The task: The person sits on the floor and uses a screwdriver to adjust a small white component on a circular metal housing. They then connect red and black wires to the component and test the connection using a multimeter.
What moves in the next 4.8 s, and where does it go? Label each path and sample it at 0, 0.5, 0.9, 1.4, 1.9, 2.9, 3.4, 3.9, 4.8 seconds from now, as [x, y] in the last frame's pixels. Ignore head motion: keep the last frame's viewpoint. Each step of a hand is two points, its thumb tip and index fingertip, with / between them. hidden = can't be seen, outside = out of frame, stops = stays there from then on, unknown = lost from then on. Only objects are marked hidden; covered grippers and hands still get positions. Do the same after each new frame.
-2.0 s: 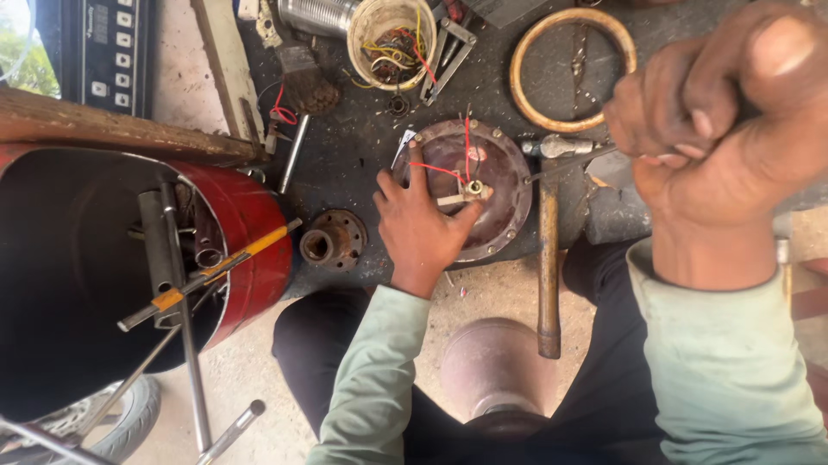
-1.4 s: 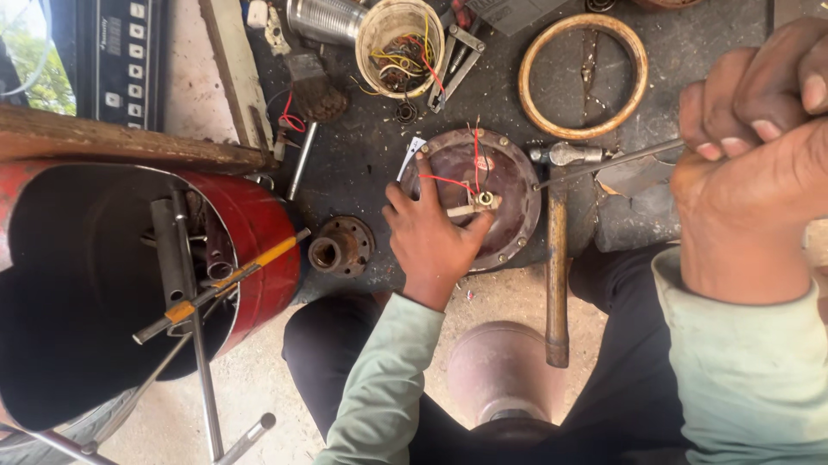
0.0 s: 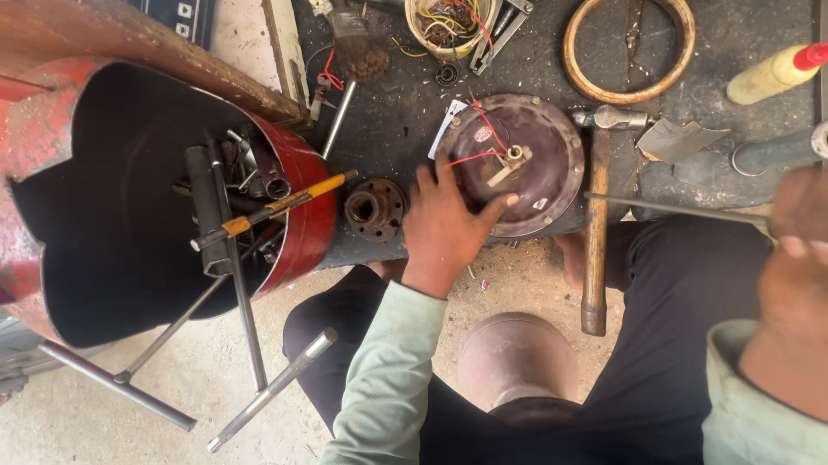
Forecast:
long green-handled screwdriver: [737, 216] [704, 240] [705, 246] [700, 244] [684, 245] [655, 232] [662, 225] [679, 226] [690, 235]
left hand: [514, 203]/[436, 143] [527, 203]/[457, 133] [528, 203]/[462, 128] [525, 204]/[463, 128] [526, 205]/[466, 126] [546, 184]/[479, 112] [540, 186]/[477, 112] stops
right hand: outside/[827, 256] [756, 310]/outside [763, 318]/[821, 329] outside outside/[815, 312] outside/[822, 296] outside/[779, 281] outside/[766, 268] [806, 249]/[800, 266]

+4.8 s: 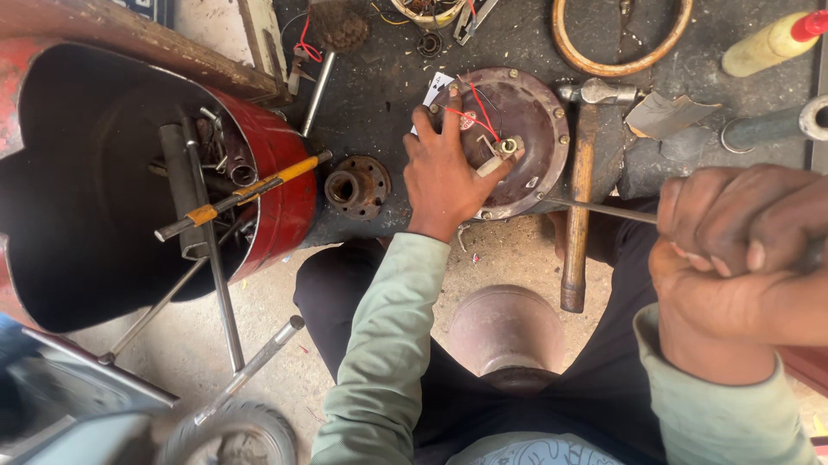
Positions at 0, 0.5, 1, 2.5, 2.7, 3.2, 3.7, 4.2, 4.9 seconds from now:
long green-handled screwdriver: [647, 218] [632, 216] [603, 226] [751, 107] [680, 85] [576, 72] [564, 69] stops
left hand: [516, 160]/[453, 86] [514, 158]/[452, 94] [520, 151]/[458, 86] [500, 162]/[443, 90] [484, 156]/[450, 111] [462, 102]/[457, 93] [451, 100]/[460, 94] [520, 176]/[492, 171] [493, 162]/[483, 148]
right hand: [752, 235]/[754, 248] [766, 205]/[725, 243] [728, 289]/[768, 272] outside outside [667, 56]/[696, 34] [530, 131]/[527, 108] [527, 143]/[512, 96] [537, 132]/[527, 99]

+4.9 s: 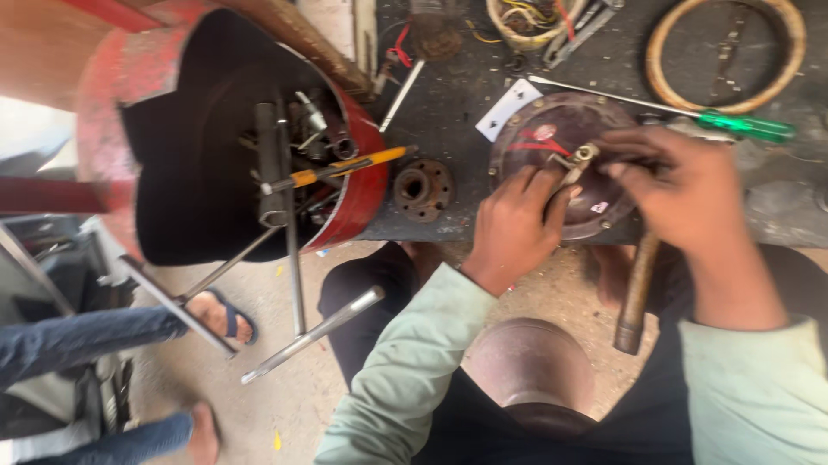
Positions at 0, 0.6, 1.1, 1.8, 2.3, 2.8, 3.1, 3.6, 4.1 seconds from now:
round maroon fan motor housing with wires: [567, 165] [573, 165] [571, 167] [590, 183] [647, 209] [594, 189] [624, 175] [625, 189] [658, 194]
left hand: [566, 193]/[558, 177] [598, 176]/[566, 138] [614, 164]/[579, 144] [562, 113]/[550, 138] [607, 104]/[580, 140] [635, 150]/[591, 141] [651, 136]/[598, 131] [654, 142]/[608, 137] [611, 83]/[583, 129]
right hand: [615, 171]/[610, 137] [674, 135]/[682, 111] [620, 160]/[638, 128] [661, 119]/[615, 123] [729, 145]/[666, 115] [640, 95]/[587, 84] [633, 86]/[581, 76] [641, 100]/[588, 89] [731, 142]/[676, 111]

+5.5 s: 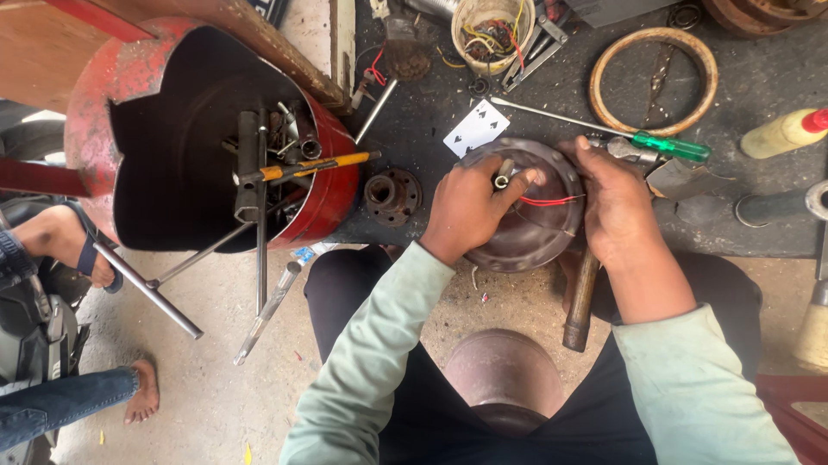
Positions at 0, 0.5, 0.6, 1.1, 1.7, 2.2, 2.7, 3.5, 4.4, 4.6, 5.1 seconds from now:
round maroon fan motor housing with wires: [517, 204] [509, 186] [509, 187] [509, 187] [504, 191] [508, 185] stops
left hand: [534, 179]/[506, 173] [543, 173]/[506, 166] [512, 173]/[492, 175] [487, 199]/[509, 143] [483, 205]/[495, 141] [500, 202]/[497, 139] [499, 207]/[492, 136] [491, 192]/[489, 149] [508, 202]/[499, 151] [510, 205]/[505, 152] [502, 196]/[519, 149]
right hand: [584, 140]/[564, 145] [586, 148]/[578, 144] [595, 145]/[588, 141] [568, 161]/[574, 147] [643, 135]/[640, 128] [643, 128]/[639, 124] [639, 126]/[636, 125] [563, 158]/[572, 132] [567, 145]/[581, 169] [563, 151]/[585, 178] [562, 174]/[582, 189]

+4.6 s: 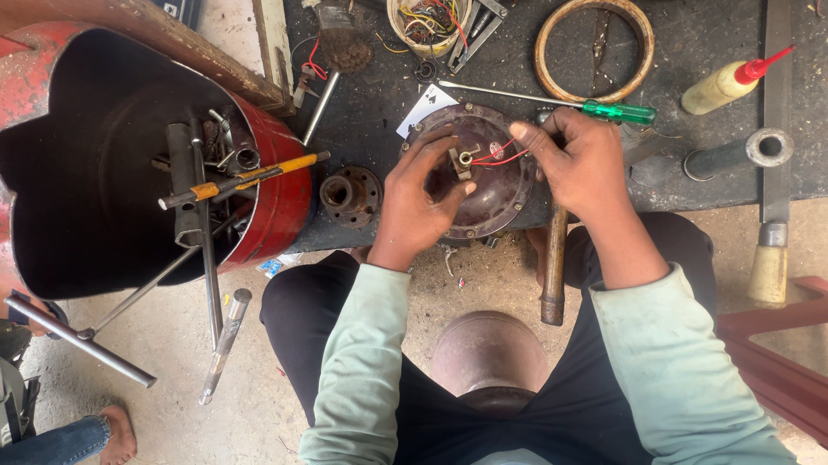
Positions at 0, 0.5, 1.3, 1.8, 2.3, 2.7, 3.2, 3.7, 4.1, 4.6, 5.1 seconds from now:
left hand: [472, 191]/[460, 139] [463, 183]/[474, 134] [444, 187]/[454, 142] [432, 182]/[441, 150] [438, 182]/[445, 151] [434, 174]/[433, 160] [484, 199]/[486, 200] [460, 206]/[466, 191] [440, 185]/[434, 167] [400, 160]/[407, 158] [436, 175]/[429, 175]
right hand: [516, 132]/[540, 155] [518, 155]/[539, 167] [517, 192]/[502, 180] [473, 196]/[469, 178] [478, 193]/[478, 177] [500, 162]/[501, 147] [527, 172]/[527, 157] [477, 202]/[458, 177] [462, 196]/[462, 178] [462, 187]/[462, 171] [460, 187]/[462, 171]

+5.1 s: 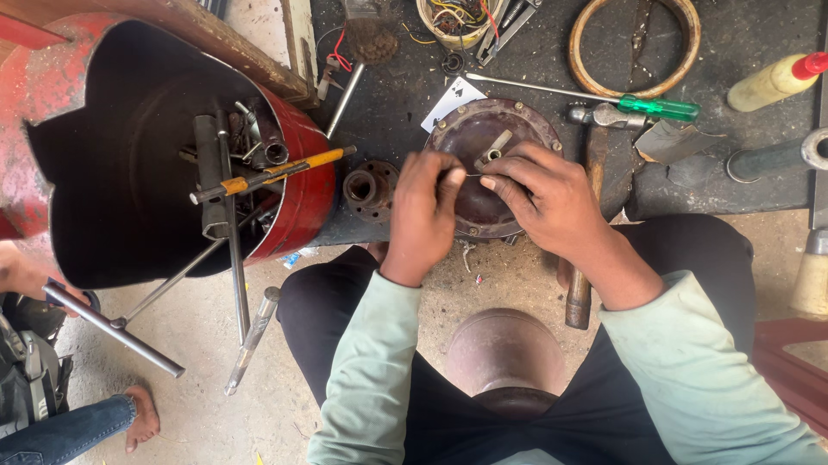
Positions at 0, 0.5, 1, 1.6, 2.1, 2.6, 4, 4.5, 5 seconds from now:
left hand: [461, 171]/[454, 171] [438, 168]/[449, 178] [465, 177]/[458, 177] [450, 185]/[455, 160] [454, 174]/[461, 190] [467, 181]/[466, 170] [461, 181]/[467, 169] [465, 178]/[461, 187] [467, 189]/[463, 173]

